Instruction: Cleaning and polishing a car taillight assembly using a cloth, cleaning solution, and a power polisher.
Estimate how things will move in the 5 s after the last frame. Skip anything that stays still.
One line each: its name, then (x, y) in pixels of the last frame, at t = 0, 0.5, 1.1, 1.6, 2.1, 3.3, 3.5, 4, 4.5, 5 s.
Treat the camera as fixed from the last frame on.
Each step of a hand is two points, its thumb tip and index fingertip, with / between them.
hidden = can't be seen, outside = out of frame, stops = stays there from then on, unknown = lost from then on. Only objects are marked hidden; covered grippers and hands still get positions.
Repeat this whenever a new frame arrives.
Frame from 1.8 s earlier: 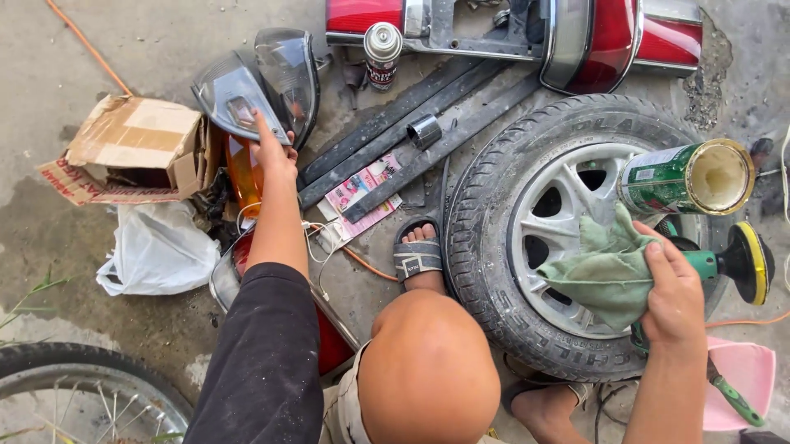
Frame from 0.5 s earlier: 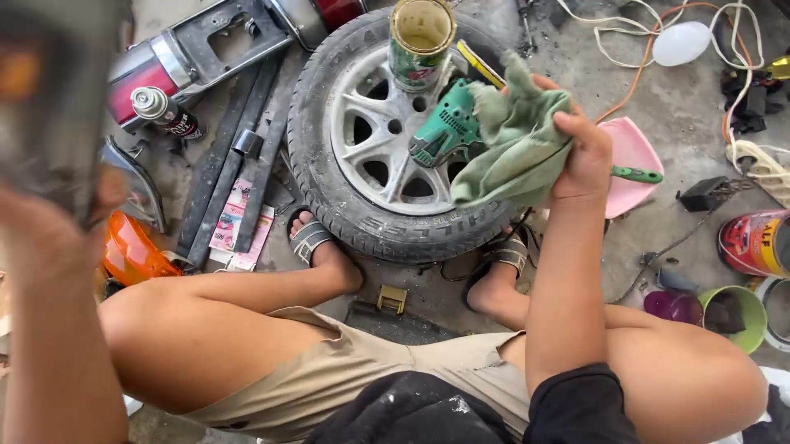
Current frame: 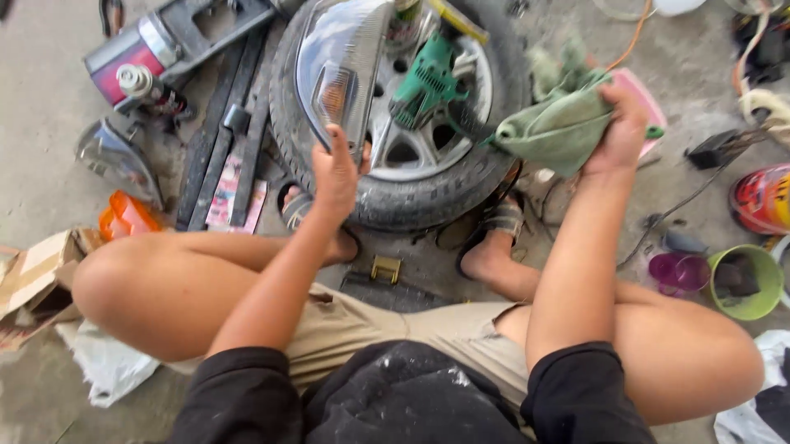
clear car light housing with amber bulb: (339, 68) (344, 110) (340, 76) stops
green microfiber cloth: (558, 117) (499, 109) (434, 128) (417, 126) (420, 156) (420, 144) (447, 157) (397, 168) (430, 180) (429, 166)
left hand: (333, 130)/(356, 135) (364, 157)/(373, 167) (391, 157)/(396, 171) (411, 146)/(418, 136) (401, 139)/(413, 135) (334, 107)/(333, 92) (369, 135)/(339, 93) (362, 123)/(372, 123) (305, 133)/(317, 131) (348, 125)/(399, 117)
right hand: (606, 92)/(590, 62) (540, 89)/(514, 48) (461, 116)/(443, 85) (419, 130)/(434, 106) (459, 137)/(452, 142) (545, 120)/(528, 118) (527, 145)/(516, 141) (447, 221)/(465, 215) (567, 211)/(590, 150) (483, 112)/(496, 70)

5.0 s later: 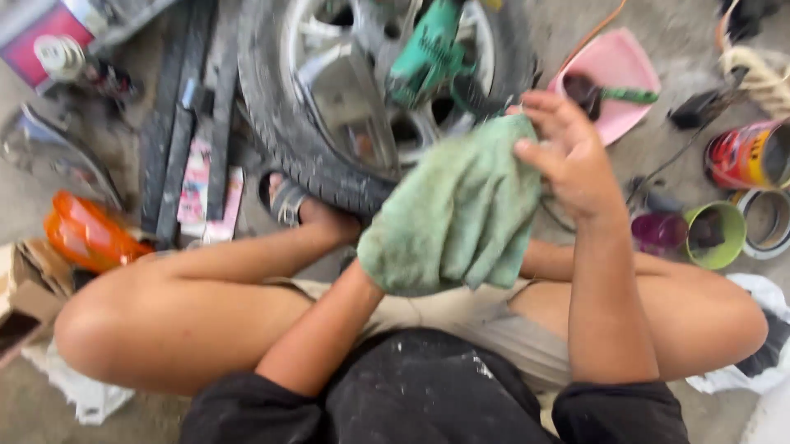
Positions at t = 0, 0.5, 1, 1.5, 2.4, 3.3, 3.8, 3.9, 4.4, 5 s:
green microfiber cloth: (454, 210) (410, 185) (434, 188) (448, 184) (399, 185) (433, 173) (465, 188) (461, 193) (415, 220) (423, 203)
left hand: (361, 172)/(418, 157) (322, 183)/(370, 166) (304, 199)/(347, 185) (291, 215)/(334, 201) (227, 228)/(278, 207) (233, 180)/(314, 162) (354, 155)/(374, 156) (343, 151)/(364, 158) (411, 182)/(419, 219) (372, 154)/(394, 192)
right hand: (511, 146)/(524, 97) (537, 176)/(522, 166) (560, 194)/(561, 183) (573, 169)/(570, 151) (489, 180)/(430, 178) (565, 232)/(577, 165) (590, 192)/(591, 181) (581, 187)/(580, 189) (442, 282)/(428, 234) (473, 181)/(473, 223)

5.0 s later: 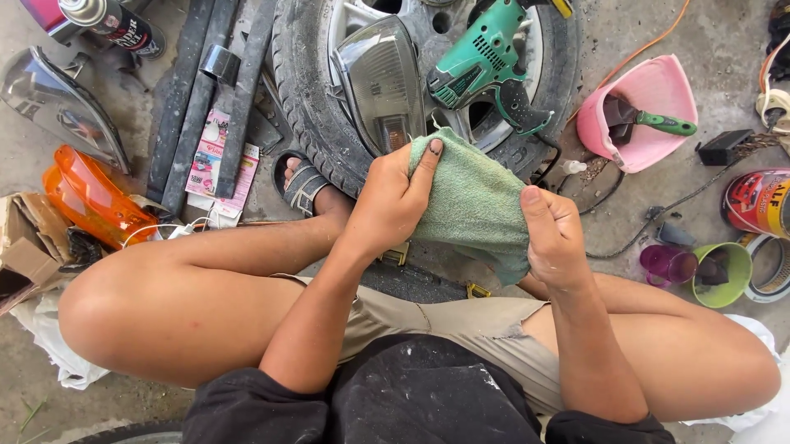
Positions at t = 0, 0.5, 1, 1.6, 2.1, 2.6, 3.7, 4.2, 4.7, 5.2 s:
green microfiber cloth: (472, 203) (475, 204) (480, 200) (476, 205) (488, 204) (473, 205) (463, 207) (454, 204) (464, 187) (466, 181)
small clear spray bottle: (573, 166) (573, 166) (573, 166) (573, 166) (573, 166) (573, 166) (573, 166) (567, 177) (663, 122) (526, 234)
left hand: (427, 143)/(442, 188) (429, 139)/(447, 183) (480, 195)/(465, 207) (461, 169)/(472, 186) (474, 203)/(477, 185) (472, 200)/(472, 181) (476, 224)/(472, 189) (465, 194)/(464, 184) (452, 168)/(465, 172) (458, 162)/(463, 170)
right hand: (529, 185)/(521, 231) (534, 198)/(503, 201) (509, 227)/(505, 223) (505, 229)/(510, 241) (534, 227)/(531, 230) (532, 193)/(525, 216) (513, 221)/(493, 216) (549, 176)/(576, 161) (675, 132)/(714, 128) (523, 213)/(514, 187)

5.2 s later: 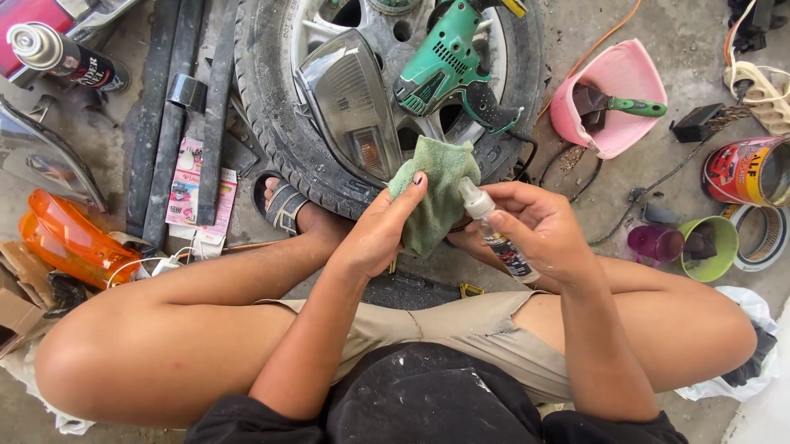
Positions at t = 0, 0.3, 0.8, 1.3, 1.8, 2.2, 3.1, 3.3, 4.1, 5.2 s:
green microfiber cloth: (434, 189) (432, 183) (438, 171) (430, 163) (434, 156) (426, 162) (428, 162) (425, 159) (421, 157) (410, 162)
small clear spray bottle: (499, 234) (499, 231) (489, 221) (477, 209) (495, 225) (490, 227) (503, 224) (494, 226) (489, 222) (473, 224)
left hand: (421, 172)/(432, 176) (406, 164)/(427, 169) (415, 173)/(417, 167) (448, 186)/(452, 186) (450, 174)/(439, 227) (436, 169)/(440, 219) (443, 171)/(449, 213) (439, 173)/(451, 204) (437, 176)/(445, 201) (424, 179)/(434, 178)
right hand: (493, 214)/(482, 189) (522, 195)/(483, 194) (497, 231)/(473, 191) (476, 223)/(474, 172) (523, 198)/(488, 176) (498, 206)/(476, 188) (517, 204)/(485, 187) (511, 202)/(482, 190) (500, 210)/(481, 200) (486, 204)/(464, 210)

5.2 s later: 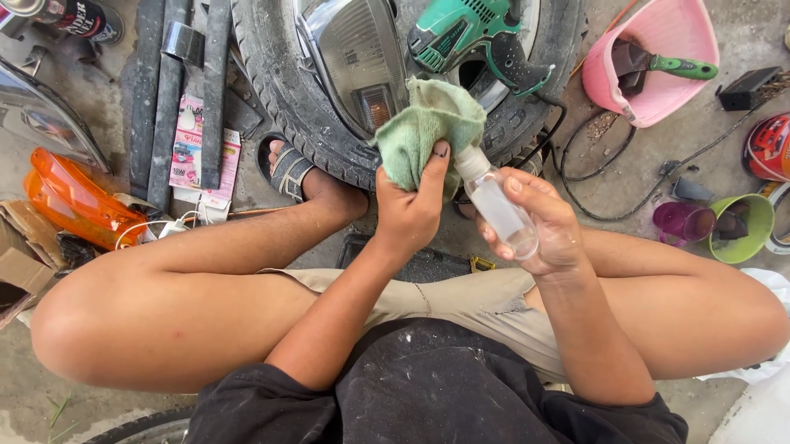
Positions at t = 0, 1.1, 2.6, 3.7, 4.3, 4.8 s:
green microfiber cloth: (428, 130) (434, 128) (440, 158) (474, 168) (470, 172) (447, 179)
small clear spray bottle: (496, 205) (496, 205) (598, 126) (609, 125) stops
left hand: (444, 150)/(455, 149) (449, 151)/(460, 146) (408, 137)/(434, 131) (449, 150)/(472, 166) (487, 237)/(450, 94) (422, 165)/(422, 188)
right hand: (511, 180)/(486, 186) (513, 176)/(483, 183) (589, 131)/(610, 115) (512, 218)/(508, 171) (539, 225)/(528, 201) (469, 154)/(480, 140)

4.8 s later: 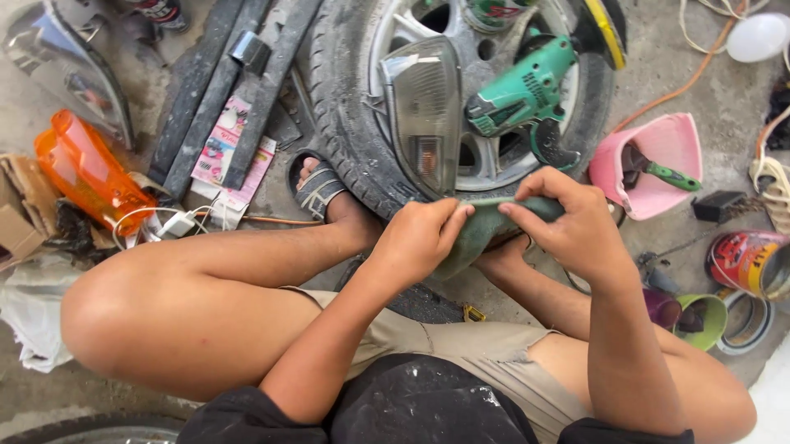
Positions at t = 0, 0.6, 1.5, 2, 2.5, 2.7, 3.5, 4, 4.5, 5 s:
green microfiber cloth: (484, 228) (405, 166) (430, 132) (426, 142) (431, 112) (429, 129) (415, 100) (417, 108) (418, 114) (421, 116)
left hand: (466, 211)/(456, 230) (389, 121)/(373, 127) (371, 114)/(363, 100) (379, 125)/(377, 109) (380, 131)/(379, 113) (381, 122)/(380, 111) (374, 137)/(373, 119) (382, 132)/(376, 116) (381, 136)/(376, 119) (381, 140)/(375, 121)
right hand: (507, 211)/(521, 201) (419, 111)/(419, 114) (380, 156)/(404, 94) (388, 163)/(426, 104) (372, 155)/(388, 102) (393, 147)/(418, 95) (388, 89)/(404, 51) (407, 94)/(422, 53) (411, 93)/(437, 52) (403, 94)/(435, 58)

